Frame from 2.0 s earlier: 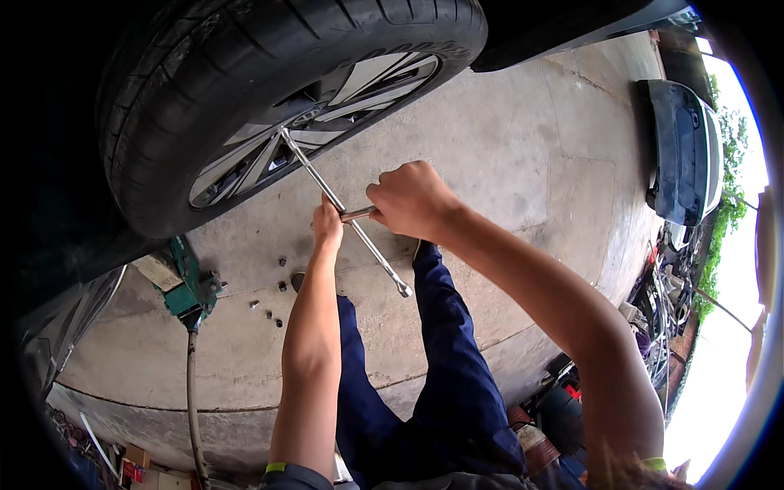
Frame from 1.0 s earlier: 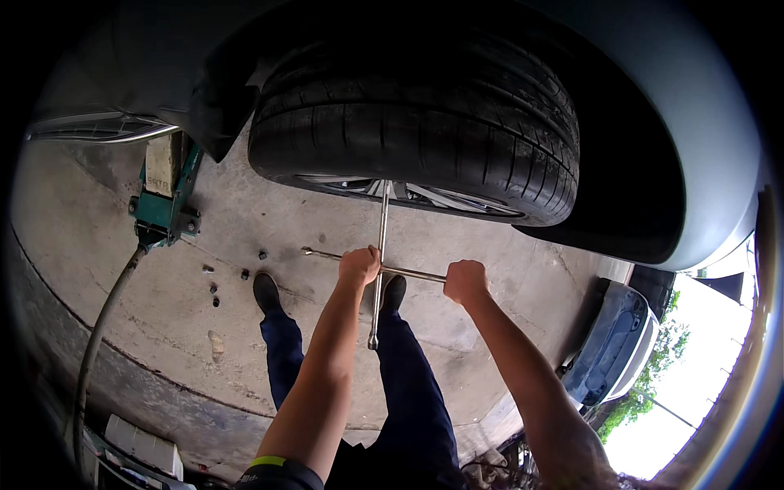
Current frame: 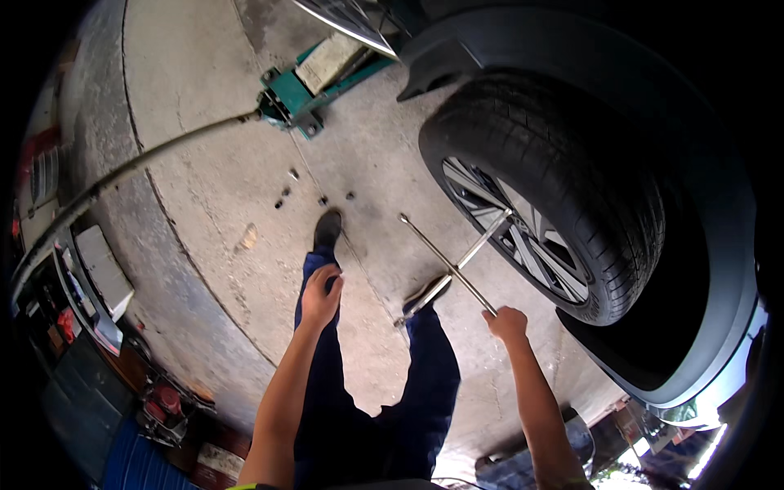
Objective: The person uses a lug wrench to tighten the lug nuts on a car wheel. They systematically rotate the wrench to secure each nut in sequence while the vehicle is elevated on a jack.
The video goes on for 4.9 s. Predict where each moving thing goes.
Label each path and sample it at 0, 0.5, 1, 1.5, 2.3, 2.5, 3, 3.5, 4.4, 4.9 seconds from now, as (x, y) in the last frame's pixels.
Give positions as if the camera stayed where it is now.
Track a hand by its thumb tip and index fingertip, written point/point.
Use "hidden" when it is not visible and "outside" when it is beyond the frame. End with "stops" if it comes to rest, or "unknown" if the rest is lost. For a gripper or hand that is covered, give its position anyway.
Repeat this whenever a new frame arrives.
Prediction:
chrome cross lug wrench: (454, 271) (451, 272) (457, 273) (453, 271) (429, 291) (397, 310) (415, 334) (440, 357) (453, 343) (448, 305)
silver lug bolt: (294, 174) (294, 174) (294, 174) (294, 174) (301, 193) (344, 208) (465, 258) (487, 291) (503, 273) (515, 232)
left hand: (341, 280)/(338, 273) (237, 400)/(235, 399) (231, 344)/(235, 346) (234, 335)/(234, 335) (298, 196)/(294, 194) (337, 209)/(338, 214) (457, 261)/(453, 258) (478, 293)/(473, 284) (498, 277)/(489, 273) (511, 238)/(503, 239)
right hand: (483, 314)/(499, 322) (444, 269)/(471, 263) (458, 260)/(463, 271) (455, 258)/(462, 268) (435, 278)/(443, 287) (400, 299)/(408, 306) (399, 323)/(404, 328) (420, 345)/(424, 347) (437, 330)/(441, 333) (450, 291)/(451, 296)

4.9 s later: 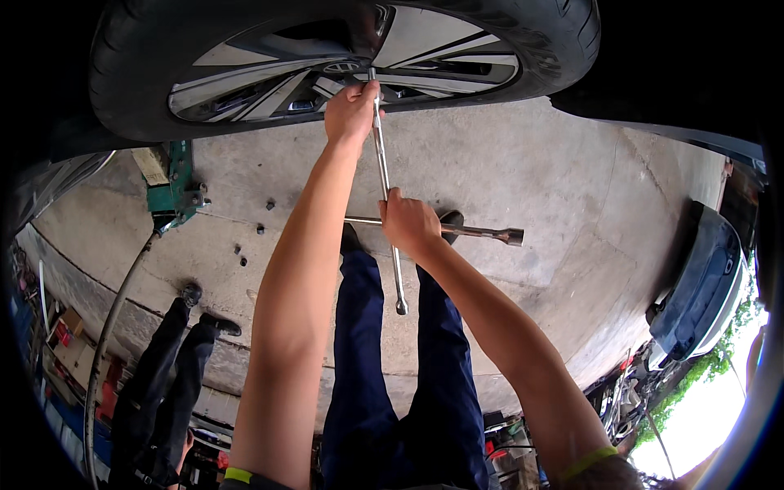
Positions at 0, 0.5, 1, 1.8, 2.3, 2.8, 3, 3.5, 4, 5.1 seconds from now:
chrome cross lug wrench: (391, 224) (384, 209) (375, 199) (368, 198) (358, 198) (355, 196) (350, 197) (363, 196) (359, 197) (365, 198)
left hand: (377, 83)/(380, 93) (375, 258)/(363, 257) (383, 255)/(393, 263) (384, 240)/(383, 243) (375, 232)/(379, 231) (368, 243)/(369, 245) (364, 242)/(371, 243) (378, 232)/(378, 238) (379, 230)/(382, 229) (387, 227)/(377, 228)
right hand: (383, 206)/(398, 208) (375, 186)/(390, 192) (396, 182)/(406, 163) (391, 256)/(373, 277) (371, 261)/(372, 291) (362, 277)/(366, 293) (361, 274)/(361, 305) (391, 274)/(383, 285) (389, 256)/(371, 288) (382, 267)/(375, 296)

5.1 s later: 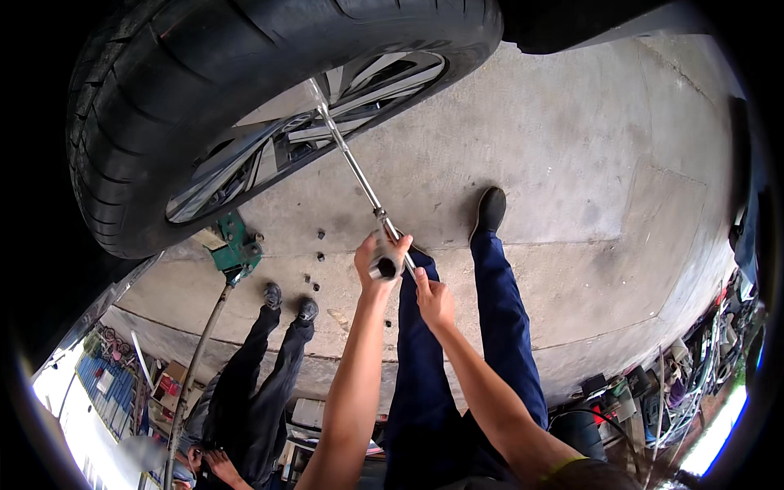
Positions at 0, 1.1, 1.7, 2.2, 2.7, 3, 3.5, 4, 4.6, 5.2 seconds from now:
chrome cross lug wrench: (381, 214) (374, 213) (373, 212) (373, 213) (363, 215) (370, 213) (366, 219) (376, 222) (414, 274) (416, 270)
left hand: (405, 238)/(397, 239) (401, 239)/(399, 241) (400, 248)/(404, 247) (403, 240)/(401, 238) (384, 242)/(373, 233) (355, 236)/(344, 245) (258, 326)/(309, 295) (424, 220)/(419, 263) (372, 405)/(391, 384) (331, 443)/(328, 426)
right hand: (416, 272)/(419, 299) (418, 275)/(419, 283) (413, 274)/(413, 297) (411, 266)/(417, 295) (388, 281)/(395, 292) (381, 286)/(401, 302) (386, 285)/(397, 303) (396, 288)/(404, 297) (394, 273)/(404, 273) (405, 265)/(419, 276)

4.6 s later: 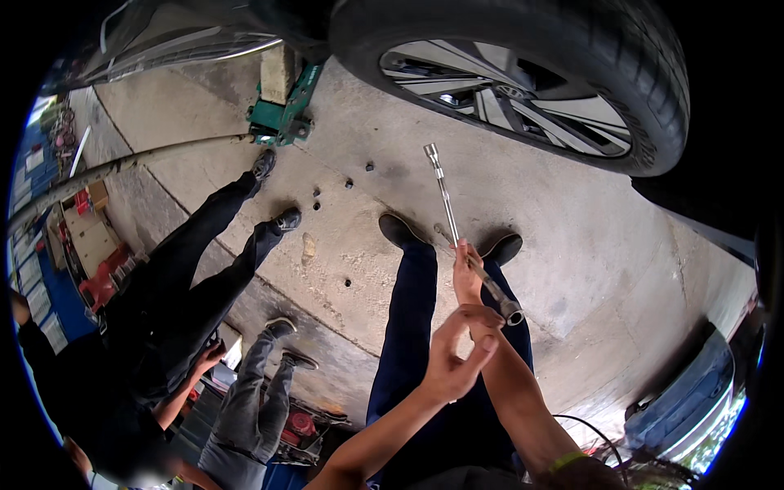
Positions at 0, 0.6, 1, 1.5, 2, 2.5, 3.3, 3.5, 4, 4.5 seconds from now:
chrome cross lug wrench: (466, 255) (468, 253) (487, 249) (571, 293) (588, 301) (517, 235) (471, 201) (464, 201) (482, 206) (477, 212)
silver lug bolt: hidden (263, 373) (288, 361) (438, 272) (465, 274) (500, 109) hidden hidden hidden hidden
left hand: (479, 330)/(484, 321) (266, 367)/(267, 346) (298, 365)/(311, 362) (436, 284)/(447, 264) (481, 288)/(474, 285) (505, 121)/(498, 129) (483, 166)/(476, 169) (465, 170)/(460, 171) (522, 96)/(518, 101) (511, 96)/(509, 101)
right hand: (456, 242)/(453, 249) (465, 243)/(464, 259) (483, 246)/(486, 259) (555, 297)/(561, 299) (568, 304)/(573, 304) (510, 229)/(505, 238) (476, 199)/(464, 206) (472, 197)/(455, 204) (483, 200)/(468, 209) (479, 205)/(463, 214)

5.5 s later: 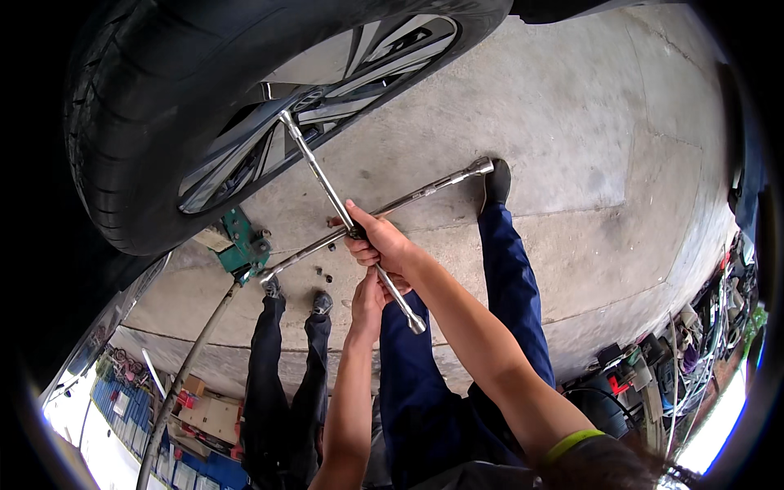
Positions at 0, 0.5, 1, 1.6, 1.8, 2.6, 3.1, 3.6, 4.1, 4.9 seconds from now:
left hand: (370, 269)/(393, 268) (396, 259)/(392, 265) (385, 243)/(379, 247) (382, 248)/(383, 245) (386, 242)/(380, 246) (393, 248)/(391, 248) (386, 250)/(383, 255) (387, 243)/(398, 240) (379, 242)/(387, 253) (378, 250)/(390, 246)
right hand: (351, 203)/(341, 232) (401, 295)/(414, 300) (409, 296)/(413, 302) (410, 290)/(411, 299) (406, 287)/(411, 302) (404, 280)/(409, 307) (411, 299)/(422, 286) (411, 268)/(410, 296) (407, 289)/(411, 319) (395, 286)/(413, 313)

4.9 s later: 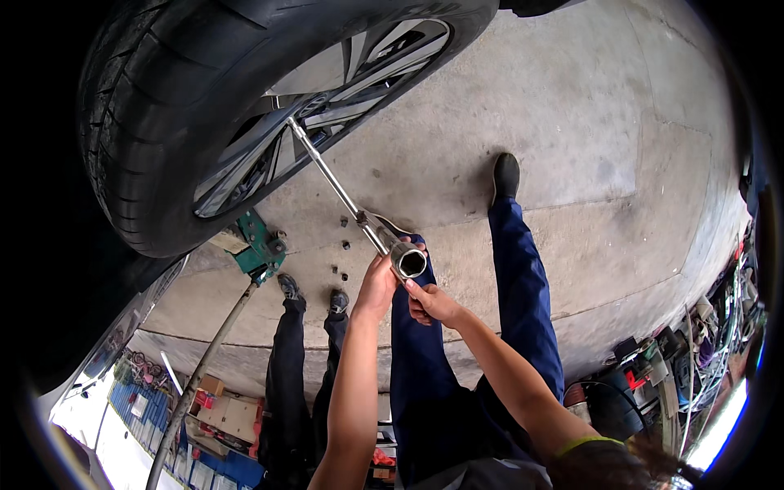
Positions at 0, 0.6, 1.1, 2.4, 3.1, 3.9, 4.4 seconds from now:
chrome cross lug wrench: (363, 219) (370, 209) (366, 213) (377, 206) (438, 252) (495, 269) (449, 302)
left hand: (387, 245)/(399, 240) (339, 186)/(355, 188) (333, 201)/(349, 212) (341, 210)/(355, 210) (337, 351)/(322, 345) (416, 327)/(404, 313) (461, 293)/(443, 305)
right hand: (405, 280)/(424, 306) (405, 275)/(421, 280) (440, 211)/(455, 207) (448, 187)/(461, 163) (430, 260)/(463, 252) (491, 276)/(515, 281) (458, 327)/(475, 308)

